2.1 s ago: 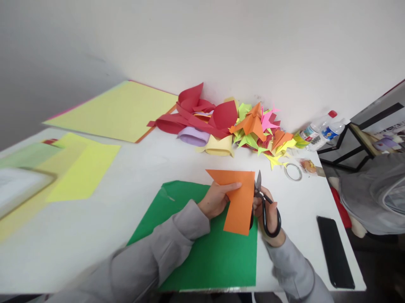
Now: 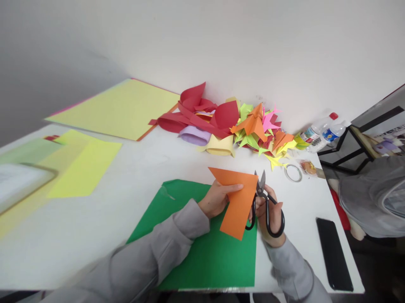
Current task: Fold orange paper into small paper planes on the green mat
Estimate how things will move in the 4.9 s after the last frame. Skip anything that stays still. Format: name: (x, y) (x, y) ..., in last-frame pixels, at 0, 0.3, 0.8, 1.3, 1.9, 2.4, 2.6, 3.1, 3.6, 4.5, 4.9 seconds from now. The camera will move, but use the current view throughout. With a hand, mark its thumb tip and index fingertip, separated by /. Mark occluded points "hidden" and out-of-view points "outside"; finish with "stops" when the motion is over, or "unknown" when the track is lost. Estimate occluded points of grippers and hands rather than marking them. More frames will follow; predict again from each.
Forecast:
black-handled scissors: (264, 205) (264, 205) (280, 189) (292, 177) (287, 177) (291, 177) (292, 179) (294, 185) stops
orange square folding paper: (232, 178) (232, 178) (226, 174) (222, 171) (221, 168) (219, 166) (220, 167) (222, 167) (228, 172) (253, 181) (251, 180)
orange paper strip: (239, 208) (238, 207) (237, 199) (239, 193) (237, 190) (236, 188) (238, 187) (240, 187) (238, 186) (155, 157) (136, 162)
left hand: (244, 186)/(245, 182) (243, 186)/(244, 181) (240, 181)/(238, 169) (238, 176)/(236, 166) (235, 173)/(233, 163) (233, 170)/(232, 162) (232, 171)/(232, 164) (236, 176)/(234, 166) (234, 169)/(240, 171) (144, 162)/(143, 155) unknown
right hand: (281, 202)/(260, 185) (283, 202)/(263, 184) (282, 183)/(277, 188) (290, 182)/(302, 175) (285, 183)/(293, 180) (290, 181)/(298, 179) (292, 182)/(297, 185) (269, 181)/(267, 180) (248, 187)/(248, 191) (259, 184)/(257, 180) (258, 184)/(264, 173)

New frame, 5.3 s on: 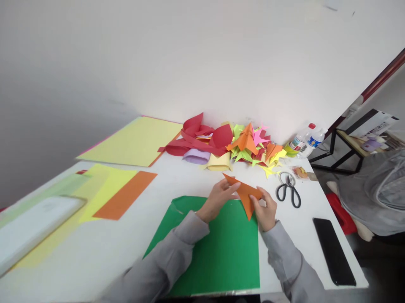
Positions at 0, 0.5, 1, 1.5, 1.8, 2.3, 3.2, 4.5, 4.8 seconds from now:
orange square folding paper: (246, 193) (244, 196) (243, 196) (245, 193) (243, 194) (244, 190) (244, 195) (243, 204) (243, 198)
left hand: (242, 185)/(241, 181) (235, 183)/(237, 185) (221, 172)/(219, 185) (228, 179)/(226, 183) (223, 174)/(223, 183) (236, 185)/(233, 191) (237, 191)/(236, 195) (240, 198)/(238, 199) (238, 192)/(235, 197)
right hand: (252, 196)/(256, 186) (242, 202)/(242, 199) (243, 205)/(242, 202) (244, 203)/(243, 199) (242, 205)/(242, 201) (240, 205)/(242, 206) (253, 194)/(249, 202) (259, 192)/(256, 199) (259, 190)/(258, 196)

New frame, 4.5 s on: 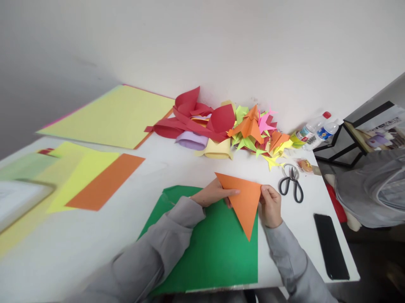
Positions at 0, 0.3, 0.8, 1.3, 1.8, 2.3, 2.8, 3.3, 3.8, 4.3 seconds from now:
orange square folding paper: (244, 199) (244, 192) (243, 198) (248, 193) (241, 196) (235, 184) (234, 190) (237, 194) (235, 187) (235, 179)
left hand: (242, 193)/(239, 193) (240, 186)/(236, 190) (237, 175)/(241, 177) (237, 179)/(242, 178) (235, 186)/(240, 182) (229, 170)/(229, 171) (229, 173)/(229, 168) (213, 202)/(232, 195) (216, 197)/(229, 191) (221, 184)/(217, 170)
right hand: (262, 187)/(258, 193) (263, 185)/(261, 191) (255, 194)/(254, 198) (264, 186)/(262, 192) (268, 182)/(268, 189) (262, 188)/(264, 179) (256, 193)/(245, 192) (257, 193)/(245, 190) (251, 199)/(247, 195) (248, 181)/(254, 173)

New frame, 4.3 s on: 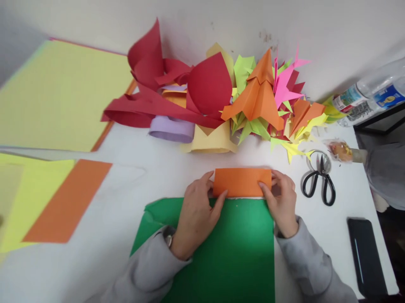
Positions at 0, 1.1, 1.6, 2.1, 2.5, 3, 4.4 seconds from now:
left hand: (223, 191)/(216, 172) (233, 205)/(244, 192) (230, 204)/(244, 192) (230, 204)/(245, 191) (230, 204)/(245, 191) (229, 204)/(245, 191) (235, 204)/(247, 191)
right hand: (261, 183)/(269, 171) (264, 189)/(263, 178) (264, 188)/(263, 177) (266, 187)/(264, 176) (265, 187)/(265, 178) stops

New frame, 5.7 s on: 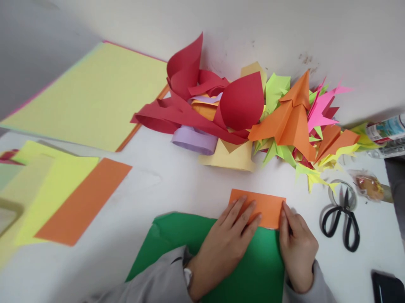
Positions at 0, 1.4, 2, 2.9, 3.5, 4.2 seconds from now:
left hand: (248, 231)/(259, 216) (255, 234)/(260, 216) (258, 260)/(261, 218) (255, 260)/(265, 218) (233, 258)/(242, 215) (246, 220)/(252, 213)
right hand: (284, 216)/(284, 204) (283, 216)/(283, 203) (274, 214)/(283, 202) (271, 215)/(285, 203) (271, 216)/(285, 202) (270, 219)/(285, 204)

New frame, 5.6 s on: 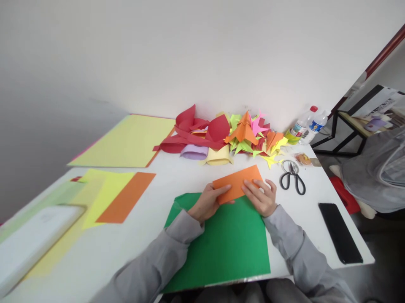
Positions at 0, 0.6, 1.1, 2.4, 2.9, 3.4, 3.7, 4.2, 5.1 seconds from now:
orange square folding paper: (238, 184) (238, 188) (238, 188) (233, 192) (230, 193) (230, 193) (231, 191) (230, 189) (225, 181)
left hand: (233, 186)/(235, 182) (234, 188)/(233, 190) (235, 189)/(233, 191) (252, 195)/(251, 203) (254, 198)/(251, 208) (254, 200)/(249, 212) (255, 201)/(249, 212) (254, 204)/(247, 215) (244, 192)/(239, 202)
right hand: (250, 193)/(241, 188) (256, 181)/(253, 183) (256, 181)/(253, 184) (255, 181)/(252, 187) (254, 183)/(253, 192) (253, 183)/(252, 191) (254, 183)/(252, 191) (253, 183)/(251, 191) (244, 190)/(245, 194)

